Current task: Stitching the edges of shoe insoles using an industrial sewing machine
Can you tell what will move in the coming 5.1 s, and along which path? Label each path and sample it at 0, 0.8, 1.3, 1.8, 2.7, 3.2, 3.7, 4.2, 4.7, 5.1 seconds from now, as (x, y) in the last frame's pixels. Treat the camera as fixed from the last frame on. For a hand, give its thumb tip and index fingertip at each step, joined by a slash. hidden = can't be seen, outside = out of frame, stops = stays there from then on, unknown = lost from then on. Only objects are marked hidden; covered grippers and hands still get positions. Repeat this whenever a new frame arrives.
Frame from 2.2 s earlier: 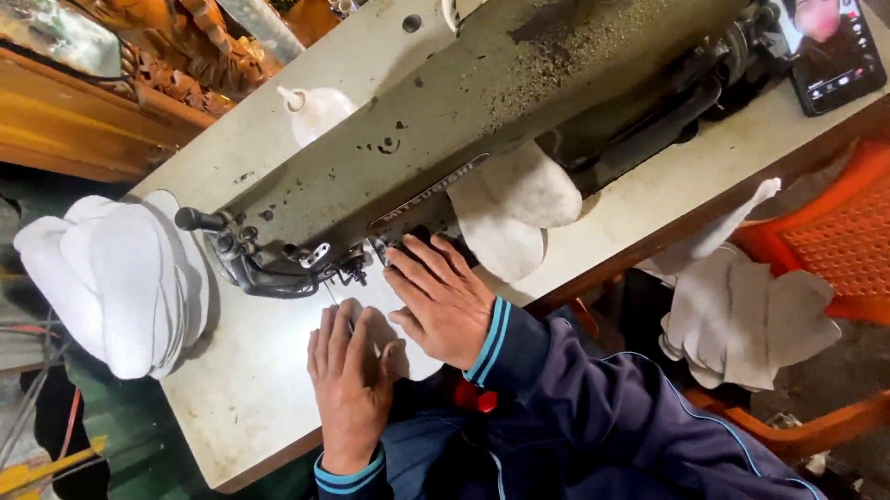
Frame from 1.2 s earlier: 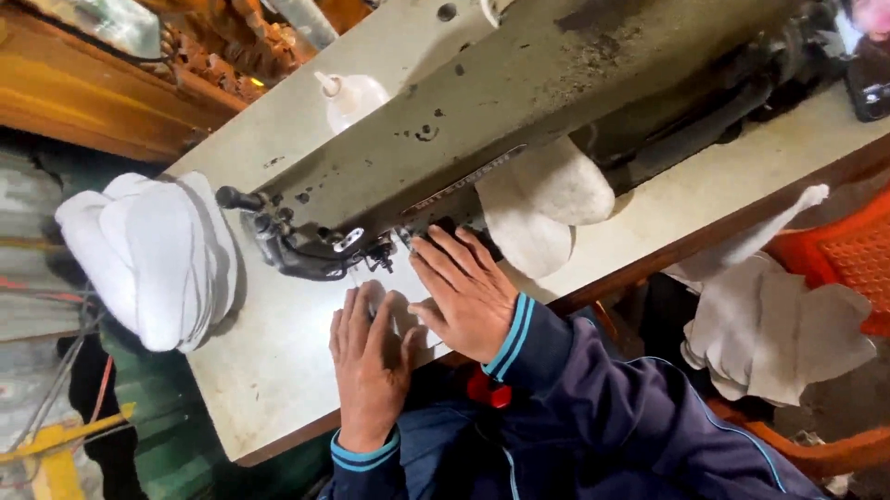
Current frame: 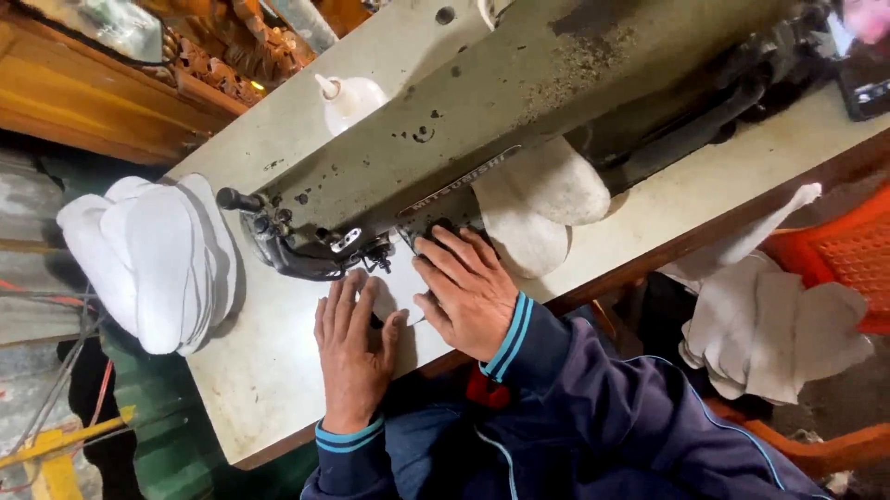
white fabric insole: (387, 274) (391, 262) (386, 261) (372, 264) (315, 287) (338, 317) (381, 317) (385, 321) (388, 310) (390, 299)
left hand: (400, 317)/(374, 280) (389, 308)/(365, 275) (376, 292)/(359, 269) (368, 285)/(359, 257) (377, 301)/(365, 283) (407, 315)/(383, 295) (424, 350)/(412, 307) (394, 371)/(381, 336) (421, 387)/(396, 348) (423, 379)/(402, 350)
right hand: (414, 297)/(414, 261) (417, 296)/(417, 262) (411, 300)/(412, 264) (405, 307)/(403, 263) (405, 309)/(402, 264) (407, 306)/(401, 266) (414, 298)/(401, 268) (406, 353)/(391, 296) (479, 426)/(467, 389) (681, 304)/(683, 287)

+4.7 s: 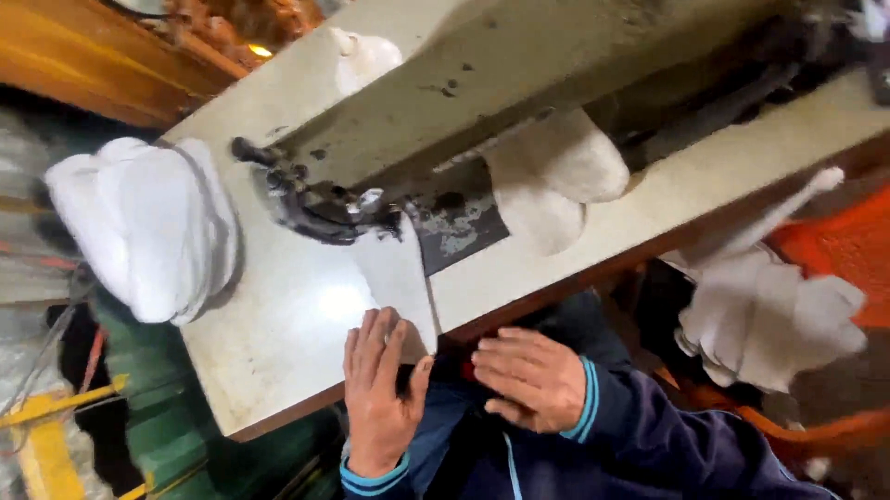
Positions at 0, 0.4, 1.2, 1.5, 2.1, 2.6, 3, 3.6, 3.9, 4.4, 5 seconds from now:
white fabric insole: (396, 283) (401, 273) (404, 262) (405, 249) (398, 248) (384, 251) (374, 255) (311, 204) (309, 205) (304, 196) (287, 166)
white fabric insole: hidden (752, 301) (752, 301) (750, 300) (747, 284) (632, 304) (455, 404) (297, 402) (290, 419) (325, 389) (349, 347)
left hand: (429, 362)/(405, 323) (430, 354)/(410, 325) (433, 334)/(412, 301) (429, 327)/(409, 295) (426, 316)/(399, 282) (406, 303)/(384, 272) (392, 300)/(370, 265) (367, 297)/(364, 265) (359, 295)/(359, 263) (367, 279)/(350, 246) (362, 260)/(349, 232)
right hand: (488, 402)/(476, 365) (684, 291)/(688, 274) (696, 309)/(733, 306) (689, 312)/(726, 307) (766, 296)/(777, 276) (661, 315)/(657, 304) (532, 345)/(555, 316) (416, 314)/(402, 305) (410, 320)/(405, 311) (400, 305)/(395, 303) (406, 286)/(395, 283)

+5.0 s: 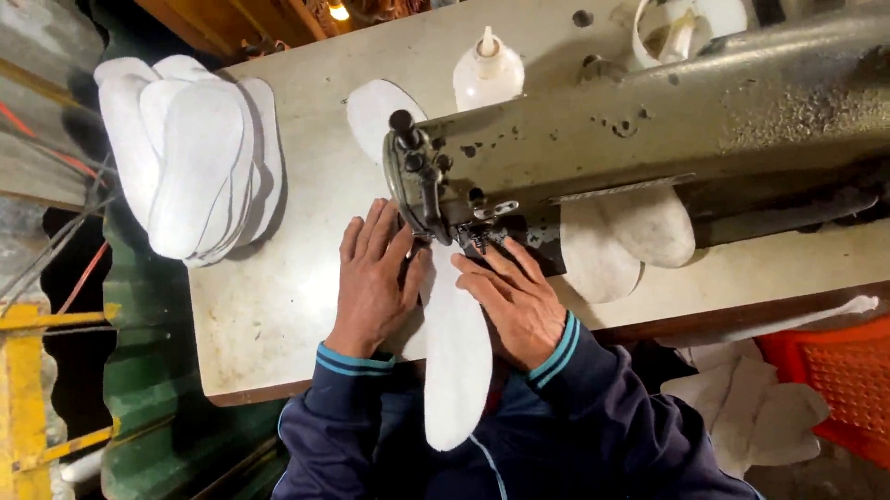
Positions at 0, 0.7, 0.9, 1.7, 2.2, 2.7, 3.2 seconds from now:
white fabric insole: (381, 139) (395, 112) (394, 107) (375, 191) (261, 137) (255, 158) (255, 158)
white fabric insole: (455, 344) (449, 329) (443, 326) (442, 311) (445, 298) (448, 292) (465, 283)
left hand: (424, 253)/(417, 221) (415, 234)/(408, 200) (403, 228)/(395, 195) (375, 241)/(335, 224) (264, 218)/(230, 209) (426, 297)/(405, 260) (454, 321)/(441, 273)
right hand: (472, 292)/(461, 286) (482, 295)/(460, 279) (480, 307)/(457, 279) (478, 322)/(463, 283) (478, 318)/(459, 290) (481, 311)/(459, 282) (483, 310)/(481, 283)

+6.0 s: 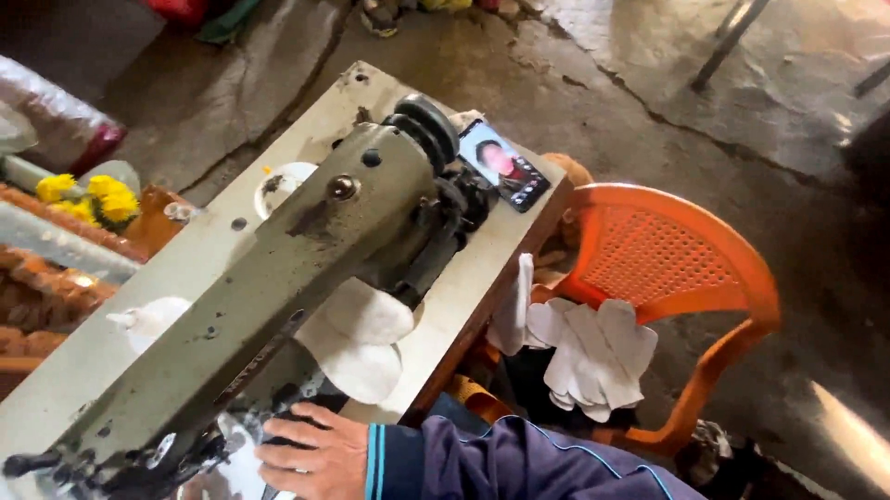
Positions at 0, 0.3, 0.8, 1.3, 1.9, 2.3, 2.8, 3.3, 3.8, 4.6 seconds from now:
white fabric insole: (239, 458) (230, 473) (218, 476) (205, 472) (134, 496) outside outside outside outside outside
right hand: outside/(263, 471) outside/(253, 467) outside/(238, 471) outside/(232, 470) outside/(234, 470) outside/(235, 472) outside/(235, 471) outside/(236, 469) outside/(234, 471) (268, 490)/(249, 469)

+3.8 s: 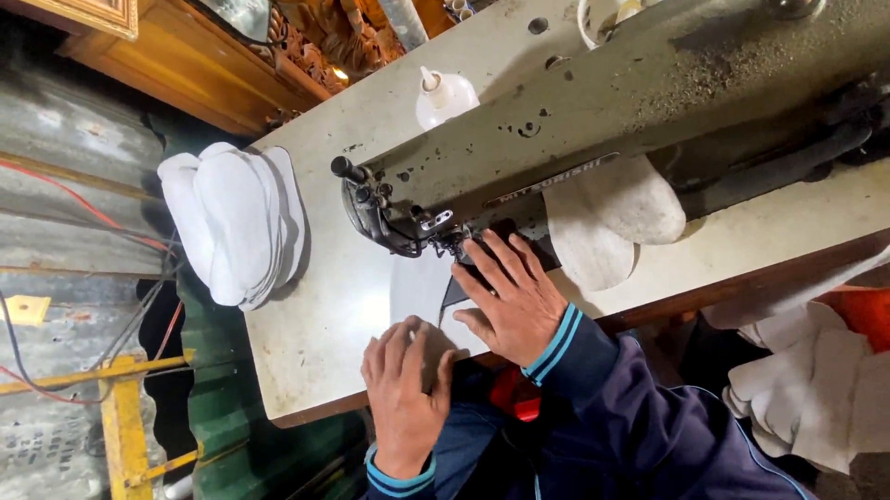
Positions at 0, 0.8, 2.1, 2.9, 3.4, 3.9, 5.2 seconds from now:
white fabric insole: (417, 306) (445, 314) (447, 292) (436, 282) (430, 278) (433, 267) (420, 236)
left hand: (451, 354)/(426, 326) (431, 338)/(423, 307) (455, 330)/(430, 291) (443, 322)/(419, 287) (427, 306)/(411, 274) (442, 303)/(416, 269) (430, 273)/(417, 243)
right hand: (453, 314)/(453, 266) (471, 298)/(464, 271) (479, 297)/(463, 275) (468, 295)/(453, 273) (463, 301)/(455, 277) (464, 301)/(456, 271) (453, 306)/(450, 268)

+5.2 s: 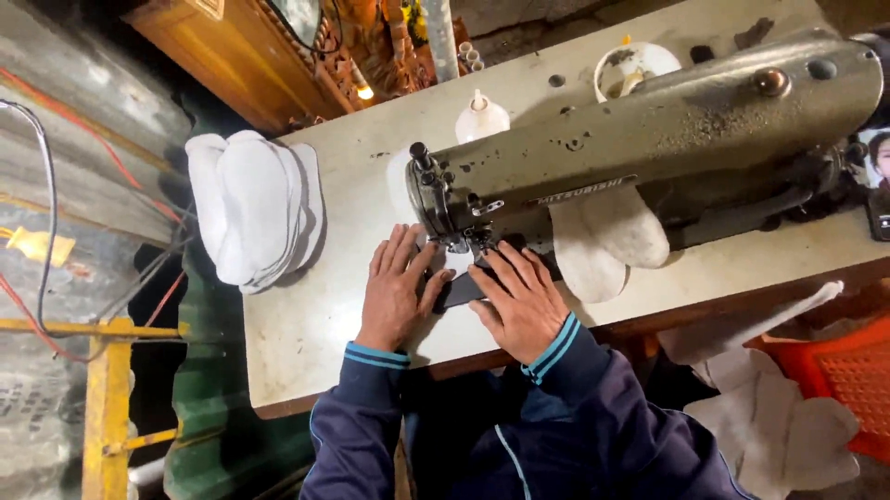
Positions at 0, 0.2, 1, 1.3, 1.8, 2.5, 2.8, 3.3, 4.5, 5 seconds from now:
white fabric insole: (445, 239) (445, 240) (401, 269) (404, 291) (455, 301) (461, 293) (460, 288) (463, 280) (456, 267) (448, 262)
left hand: (449, 274)/(436, 247) (450, 272)/(435, 246) (457, 294)/(436, 264) (461, 301)/(439, 275) (490, 350)/(467, 313) (464, 357)/(459, 320) (460, 337)/(457, 301) (465, 317)/(453, 277) (433, 264)/(438, 248) (428, 262)/(427, 238)
right hand: (470, 303)/(470, 270) (469, 305)/(470, 267) (476, 308)/(477, 270) (475, 308)/(478, 271) (486, 301)/(482, 275) (489, 366)/(472, 334) (488, 391)/(476, 360) (602, 381)/(583, 363) (746, 461)/(796, 455) (774, 413)/(822, 404)

